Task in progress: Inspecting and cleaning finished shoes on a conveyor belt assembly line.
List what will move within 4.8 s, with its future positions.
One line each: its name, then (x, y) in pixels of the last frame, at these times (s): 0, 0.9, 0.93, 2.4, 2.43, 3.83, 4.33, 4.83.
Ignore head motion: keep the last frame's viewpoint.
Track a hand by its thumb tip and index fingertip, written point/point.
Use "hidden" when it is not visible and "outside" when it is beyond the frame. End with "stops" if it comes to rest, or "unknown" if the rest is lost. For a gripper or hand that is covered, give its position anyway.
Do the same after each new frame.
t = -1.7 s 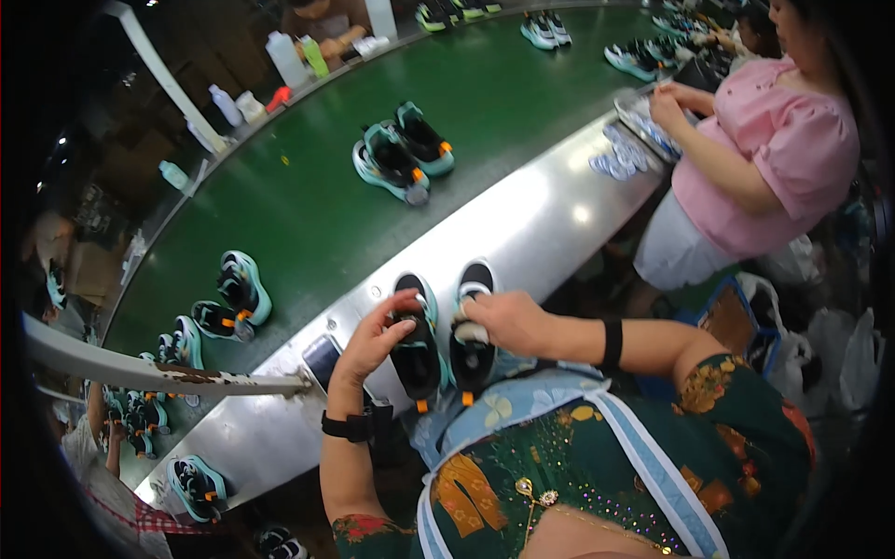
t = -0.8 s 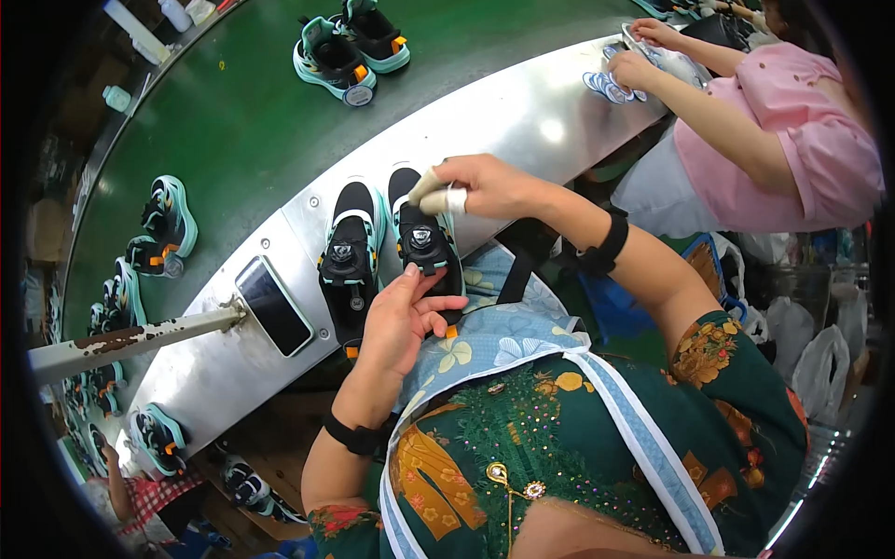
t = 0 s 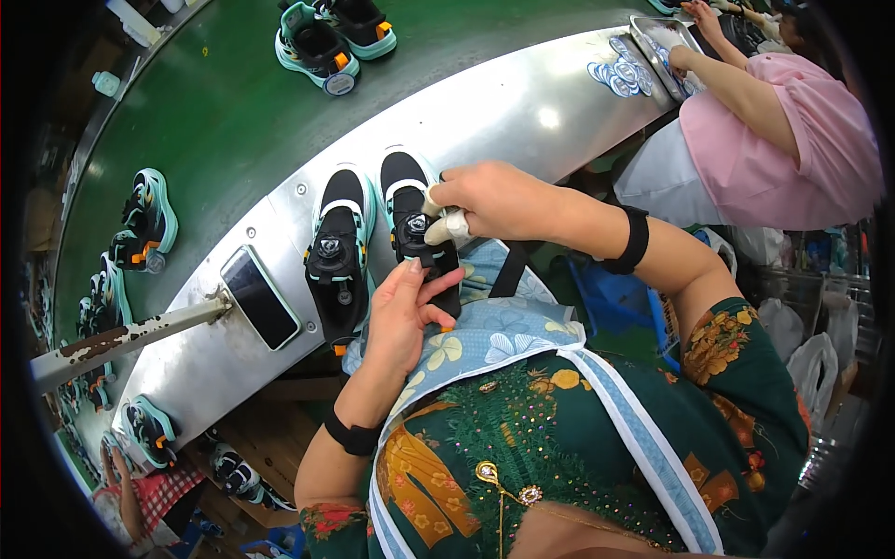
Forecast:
black and mint sneaker: (341, 254) (348, 255) (348, 256) (355, 260) (355, 260) (212, 196) (149, 208) (149, 208)
black and mint sneaker: (418, 231) (429, 242) (429, 242) (429, 242) (429, 242) (260, 185) (179, 167) (179, 167)
black and mint sneaker: (315, 49) (315, 49) (315, 49) (315, 49) (315, 49) (315, 49) (237, 75) (254, 87)
black and mint sneaker: (361, 24) (361, 24) (361, 24) (361, 24) (361, 24) (361, 24) (284, 44) (293, 49)
left hand: (413, 257)/(441, 257) (338, 273)/(360, 280) (345, 273)/(364, 281) (347, 281)/(379, 275) (347, 279)/(379, 274) (198, 226)/(212, 214) (311, 87)/(292, 59) (328, 75)/(321, 51)
right hand: (438, 236)/(428, 211) (356, 260)/(326, 237) (351, 266)/(328, 245) (354, 277)/(340, 269) (353, 275)/(337, 267) (470, 167)/(452, 149) (461, 190)/(438, 175) (464, 222)/(436, 207)

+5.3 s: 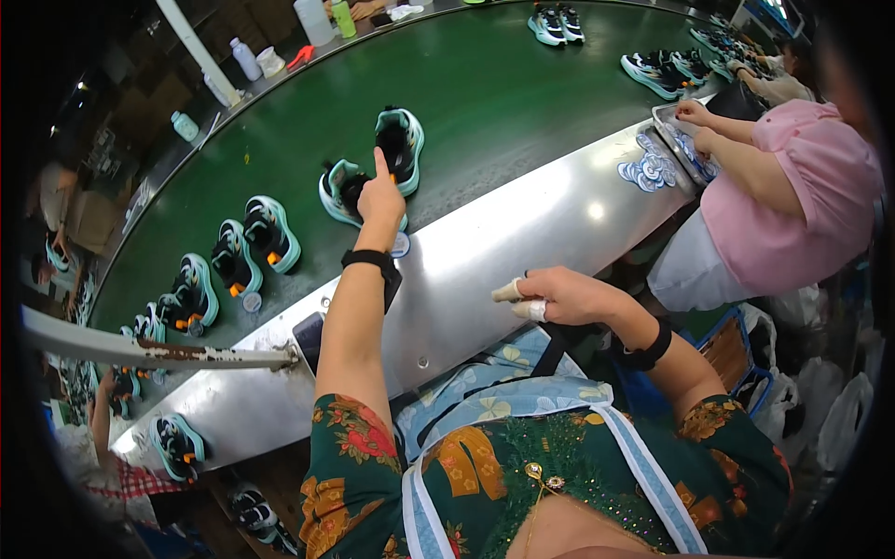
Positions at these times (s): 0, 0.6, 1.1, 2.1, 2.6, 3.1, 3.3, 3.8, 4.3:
black and mint sneaker: (350, 196) (392, 291) (405, 319) (405, 319) (401, 331) (410, 324) (418, 324) (438, 337) (441, 344)
black and mint sneaker: (399, 151) (472, 293) (482, 309) (488, 309) (490, 322) (490, 322) (490, 322) (486, 310) (489, 318)
left hand: (392, 194)/(378, 159) (438, 356)/(433, 340) (491, 356)/(493, 343) (499, 328)/(509, 335) (390, 342)/(377, 337) (427, 348)/(426, 347) (473, 380)/(450, 359) (460, 343)/(454, 328) (457, 346)/(450, 325)
right hand: (518, 313)/(499, 298) (504, 281)/(489, 255) (500, 314)/(463, 307) (506, 311)/(486, 294) (410, 313)/(357, 282) (419, 330)/(400, 316) (425, 313)/(417, 299) (490, 322)/(475, 301) (485, 320)/(485, 299)

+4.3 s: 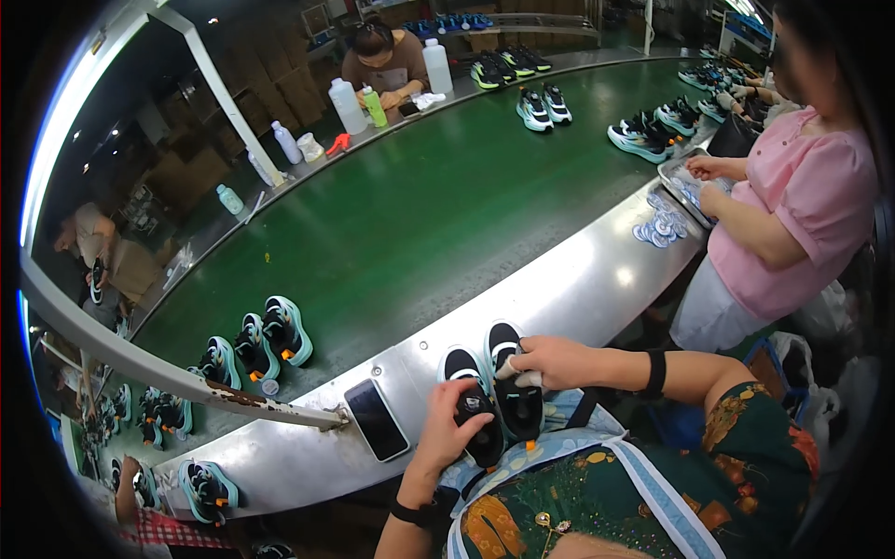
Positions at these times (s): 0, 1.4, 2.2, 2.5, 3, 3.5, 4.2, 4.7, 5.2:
black and mint sneaker: (471, 405) (477, 394) (473, 380) (473, 380) (473, 380) (481, 386) (472, 377) (476, 371) (481, 370)
black and mint sneaker: (513, 382) (519, 372) (521, 369) (523, 363) (524, 349) (515, 339) stops
left hand: (486, 408)/(479, 390) (481, 399)/(482, 376) (499, 401)/(513, 402) (517, 382)/(534, 384) (522, 377)/(540, 376) (488, 391)/(475, 366) (463, 406)/(484, 409) (473, 397)/(492, 394) (479, 396)/(496, 392)
right hand: (510, 384)/(509, 366) (516, 381)/(519, 359) (538, 357)/(527, 338) (516, 373)/(511, 363) (536, 361)/(526, 344) (499, 347)/(489, 329) (472, 400)/(457, 386) (492, 380)/(476, 365) (499, 381)/(469, 371)

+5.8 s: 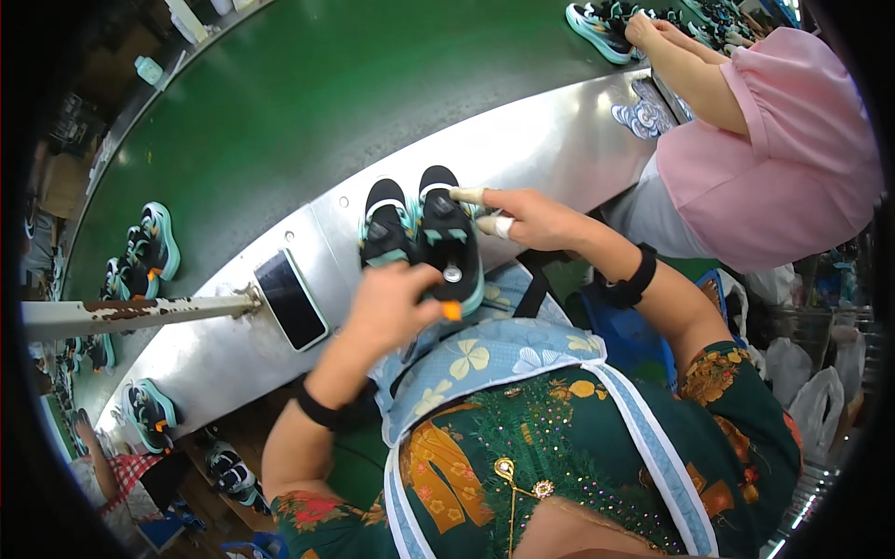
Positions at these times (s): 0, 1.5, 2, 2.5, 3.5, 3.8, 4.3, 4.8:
black and mint sneaker: (387, 240) (202, 182) stops
black and mint sneaker: (447, 240) (233, 152) stops
black and mint sneaker: (597, 35) (597, 35) (597, 35) (597, 35) (570, 2) (552, 19) (369, 212) (369, 204)
black and mint sneaker: hidden (655, 10) (655, 10) (655, 10) outside (627, 31) (445, 204) (439, 257)
left hand: (431, 301)/(435, 282) (475, 311)/(454, 305) (432, 284)/(413, 250) (418, 282)/(404, 249) (420, 306)/(403, 275) (424, 289)/(409, 258) (362, 239)/(329, 215) (422, 279)/(410, 274)
right hand: (484, 224)/(459, 191) (485, 344)/(456, 331) (474, 240)/(461, 216) (466, 233)/(455, 210) (586, 33)/(581, 24) (573, 50)/(558, 32) (449, 301)/(417, 279) (450, 252)/(403, 231)

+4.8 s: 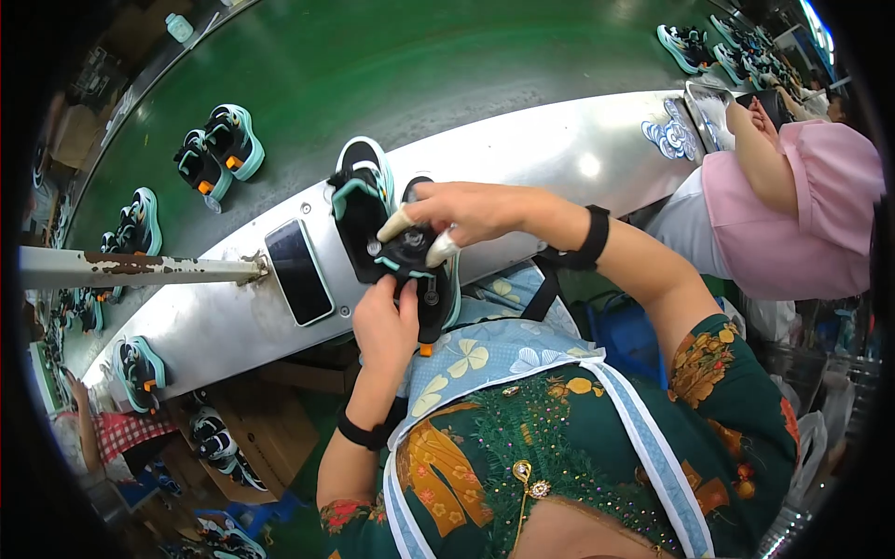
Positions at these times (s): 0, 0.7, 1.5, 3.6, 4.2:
black and mint sneaker: (362, 207) (362, 207) (398, 236) (420, 237) (430, 238)
black and mint sneaker: (427, 263) (452, 242) (459, 254) (478, 245) (488, 244)
left hand: (409, 284)/(397, 279) (447, 263)/(458, 278) (360, 252)/(368, 260) (421, 232)/(427, 203) (428, 230)/(435, 207)
right hand: (439, 259)/(393, 234) (468, 252)/(440, 231) (417, 235)/(384, 219) (472, 253)/(480, 231) (474, 250)/(491, 230)

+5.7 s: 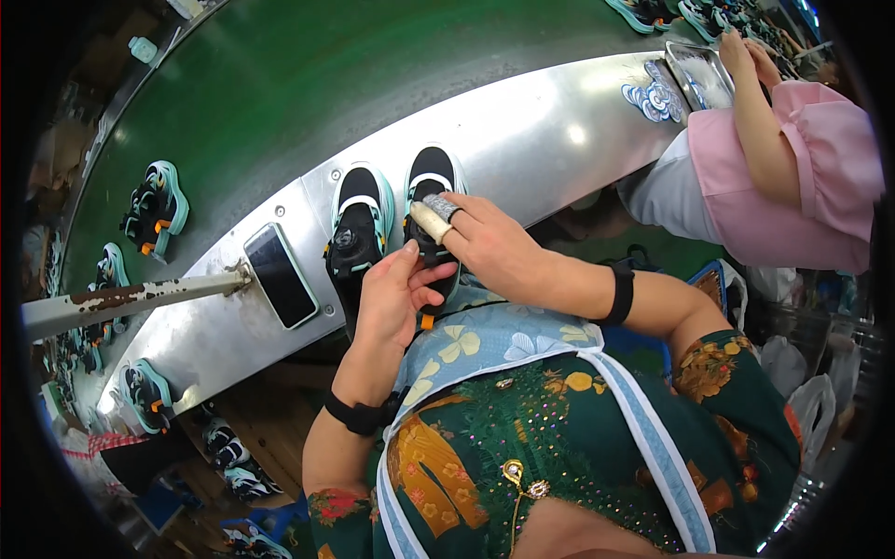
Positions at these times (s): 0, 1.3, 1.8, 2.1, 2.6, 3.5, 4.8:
black and mint sneaker: (358, 240) (374, 265) (377, 256) (375, 248) (388, 243) (249, 110) (257, 106)
black and mint sneaker: (434, 224) (429, 220) (429, 220) (429, 220) (429, 220) (292, 102) (300, 90)
left hand: (411, 242)/(434, 247) (393, 279)/(395, 242) (394, 280)/(389, 233) (414, 279)/(359, 246) (427, 331)/(409, 279) (282, 145)/(279, 124) (434, 272)/(429, 267)
right hand: (450, 246)/(419, 209) (417, 207)/(371, 206) (415, 205)/(377, 198) (392, 267)/(369, 246) (473, 161)/(462, 147) (494, 215)/(487, 206) (454, 294)/(429, 284)

